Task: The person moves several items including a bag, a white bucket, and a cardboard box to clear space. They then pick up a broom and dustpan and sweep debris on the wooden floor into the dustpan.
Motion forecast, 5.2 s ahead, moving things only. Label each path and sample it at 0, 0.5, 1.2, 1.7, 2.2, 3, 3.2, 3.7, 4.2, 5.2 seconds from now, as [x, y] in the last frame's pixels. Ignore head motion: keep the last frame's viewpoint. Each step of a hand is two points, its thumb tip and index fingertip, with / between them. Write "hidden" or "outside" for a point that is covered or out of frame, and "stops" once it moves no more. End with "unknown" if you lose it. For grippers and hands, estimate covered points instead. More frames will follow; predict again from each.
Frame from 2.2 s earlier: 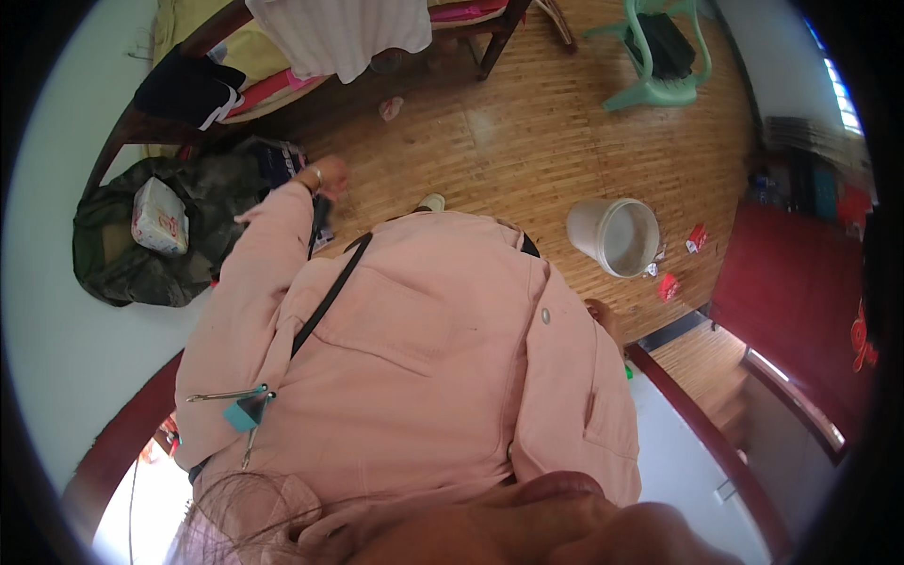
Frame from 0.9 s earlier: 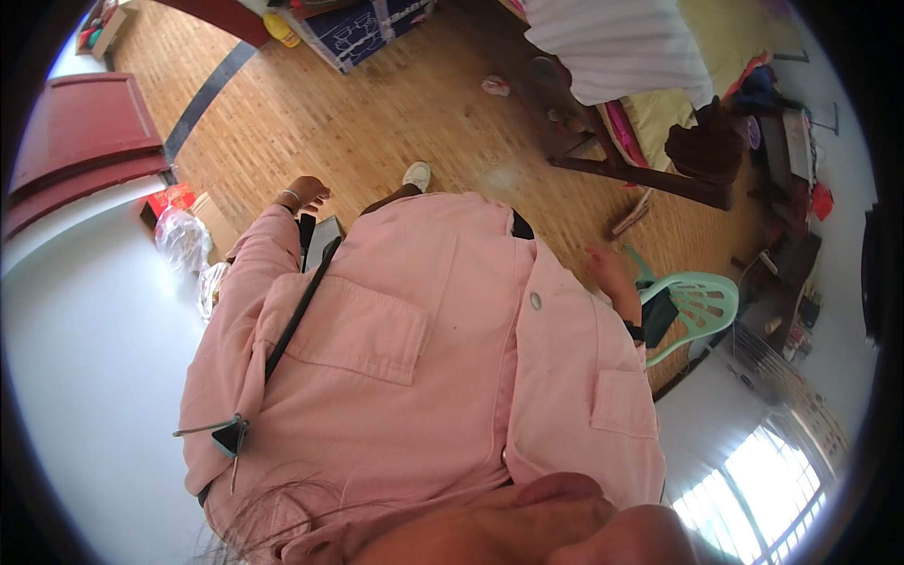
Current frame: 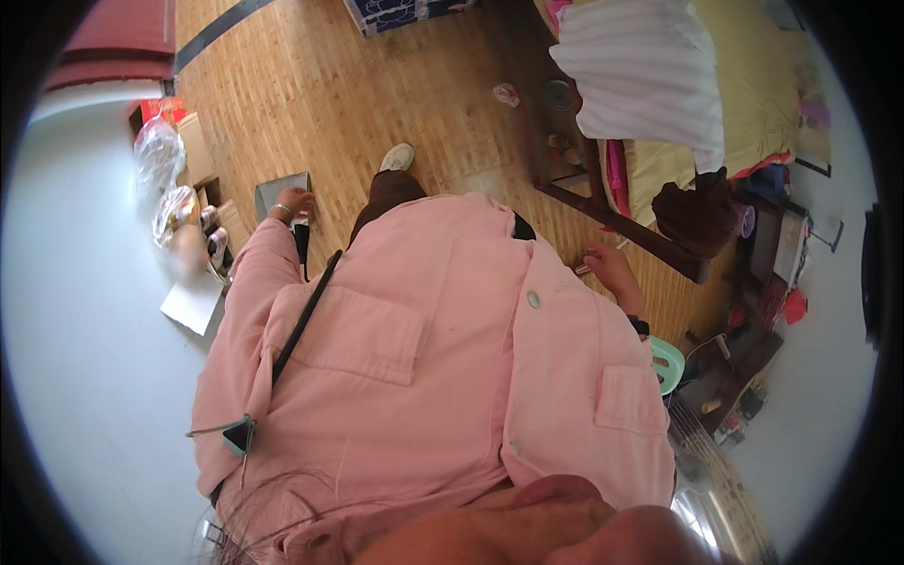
orange drink bottle with blue label: [566, 154] [566, 154] [566, 154] [566, 154] [566, 147] [567, 152] [565, 148] [513, 175] [531, 253] [657, 342]
small brownish bottle: [557, 141] [557, 141] [557, 141] [557, 141] [557, 141] [570, 135] [575, 136] [540, 159] [570, 239] [687, 334]
left hand: [313, 191]/[313, 196] [341, 225]/[341, 235] [394, 121]/[389, 130] [468, 164]/[467, 170] [471, 163]/[469, 167] [473, 162]/[472, 165] [461, 162]/[459, 164] [418, 141]/[416, 142] [422, 127]/[419, 126] [719, 319]/[719, 313]
right hand: [588, 258]/[587, 247] [590, 249]/[587, 241] [548, 200]/[546, 193] [551, 146]/[572, 146] [557, 131]/[568, 119] [565, 127]/[574, 133] [570, 132]/[579, 140] [546, 152]/[561, 150] [591, 252]/[608, 247] [708, 360]/[718, 357]

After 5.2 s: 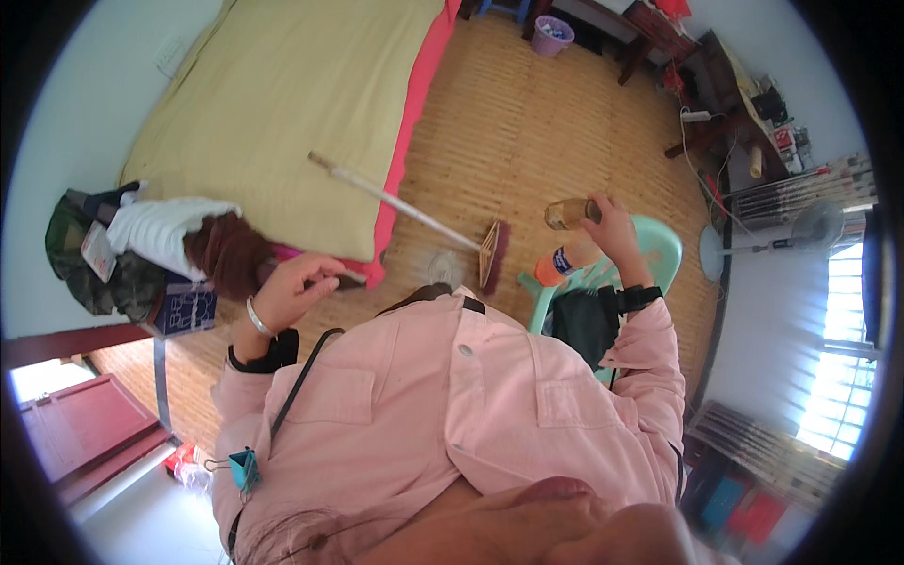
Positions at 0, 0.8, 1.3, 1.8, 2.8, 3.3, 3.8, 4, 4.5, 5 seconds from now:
orange drink bottle with blue label: [568, 258] [631, 125] [606, 66] [565, 8] outside [499, 13] [488, 14] [489, 20] [480, 9] outside
small brownish bottle: [571, 213] [629, 83] [598, 35] outside outside hidden hidden hidden hidden hidden
left hand: [334, 283]/[338, 271] [409, 70]/[406, 70] [550, 19]/[548, 18] outside outside outside outside [492, 1]/[481, 1] outside outside
right hand: [586, 221]/[593, 196] [641, 73]/[641, 60] [614, 27]/[610, 19] outside outside outside outside outside outside outside

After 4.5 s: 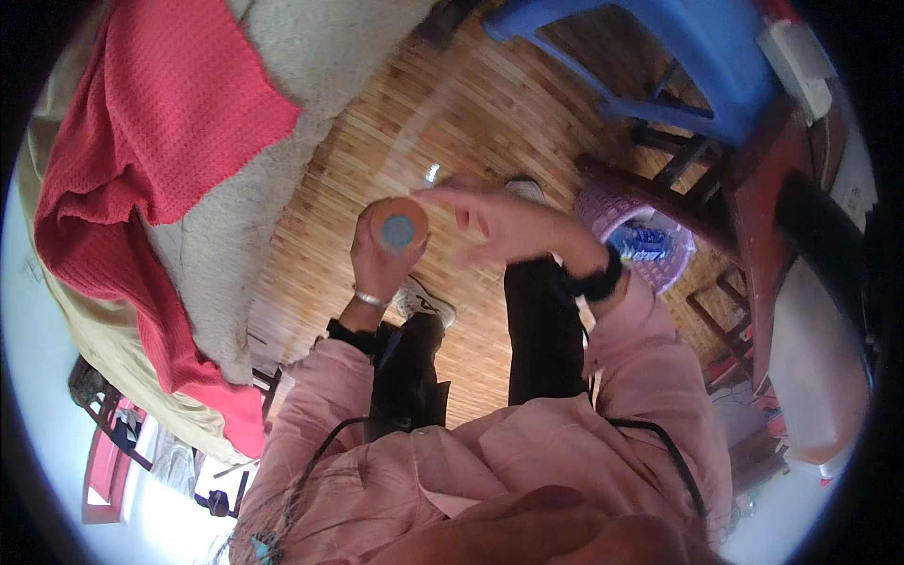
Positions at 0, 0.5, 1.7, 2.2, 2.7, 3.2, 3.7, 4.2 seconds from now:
orange drink bottle with blue label: [398, 226] [550, 66] [493, 7] [603, 78] [594, 28] hidden hidden hidden
left hand: [427, 239]/[391, 203] [465, 210]/[432, 144] [422, 245]/[414, 212] [426, 256]/[419, 225] [422, 264]/[417, 236] [379, 311]/[377, 291] [306, 466]/[303, 459] [390, 549]/[392, 544]
right hand: [452, 233]/[431, 181] [535, 96]/[568, 53] [481, 7]/outside [618, 118]/[649, 108] [585, 20]/[600, 7] [586, 131]/[601, 108] [562, 469]/[568, 453] outside

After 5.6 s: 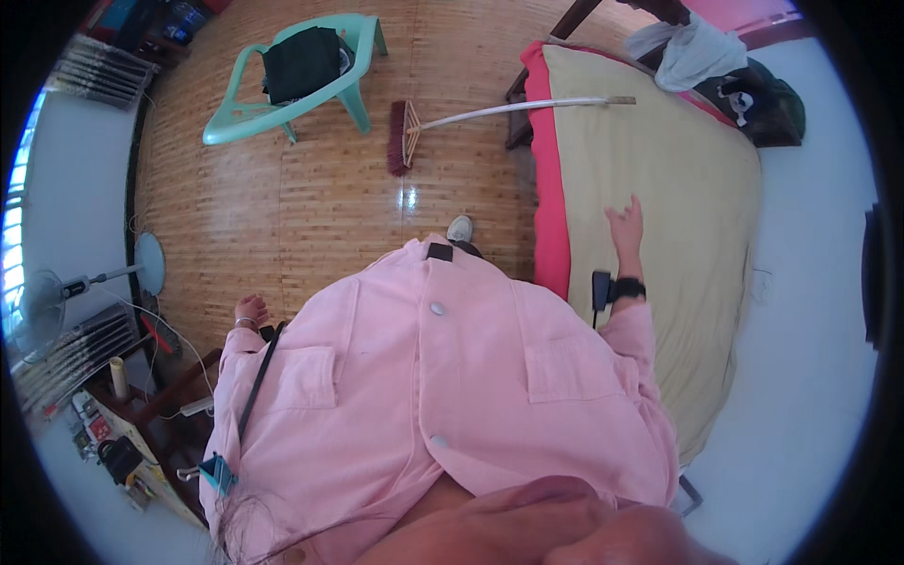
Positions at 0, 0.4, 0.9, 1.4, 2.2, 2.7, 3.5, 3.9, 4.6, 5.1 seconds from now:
broom with red bristles: [492, 110] [502, 111] [473, 75] outside outside outside outside outside outside outside
left hand: [262, 292]/[261, 287] [287, 226]/[287, 224] [262, 134]/[264, 138] outside outside outside outside outside outside outside
right hand: [606, 209]/[633, 197] [625, 87]/[632, 107] outside outside outside outside outside outside outside outside

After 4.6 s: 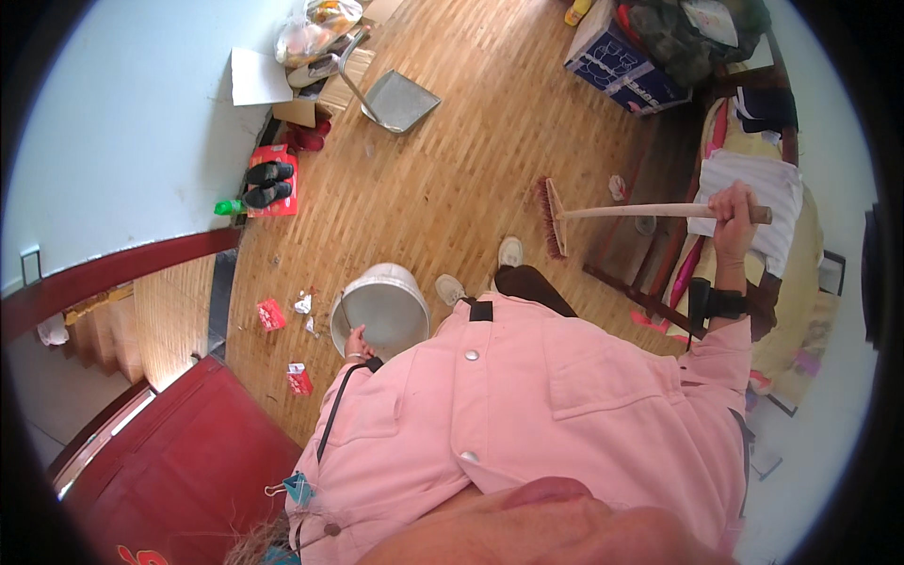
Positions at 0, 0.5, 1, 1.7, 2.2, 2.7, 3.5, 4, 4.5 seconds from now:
broom with red bristles: [636, 210] [687, 96] outside hidden hidden hidden hidden hidden hidden
white bucket: [380, 312] [369, 266] [440, 102] outside outside outside hidden outside outside
left hand: [361, 321]/[359, 332] [396, 248]/[390, 262] [441, 100]/[435, 111] outside outside outside unknown
right hand: [740, 183]/[736, 206] [765, 78]/[762, 92] outside unknown

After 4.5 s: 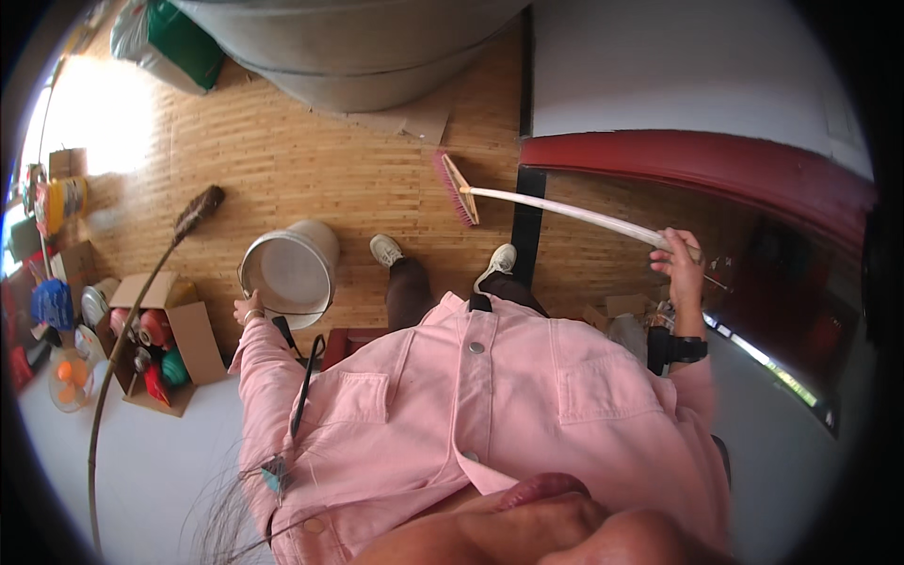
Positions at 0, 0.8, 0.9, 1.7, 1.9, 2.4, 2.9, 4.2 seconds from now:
broom with red bristles: [568, 210] [739, 314] [741, 314] [752, 271] [759, 266] [748, 245] [765, 198] [765, 175]
white bucket: [290, 274] hidden hidden hidden hidden hidden [797, 220] hidden
left hand: [252, 286]/[244, 297] [552, 230]/[546, 217] [572, 221]/[567, 190] [705, 237]/[700, 233] [721, 232]/[718, 226] [736, 218]/[736, 215] [752, 199]/[751, 196] [753, 175]/[752, 175]
right hand: [671, 234]/[663, 238] [763, 321]/[755, 323] [762, 326]/[755, 328] [761, 300]/[756, 299] [767, 290]/[763, 287] [756, 286]/[753, 281] [783, 235]/[782, 227] [783, 203]/[781, 201]

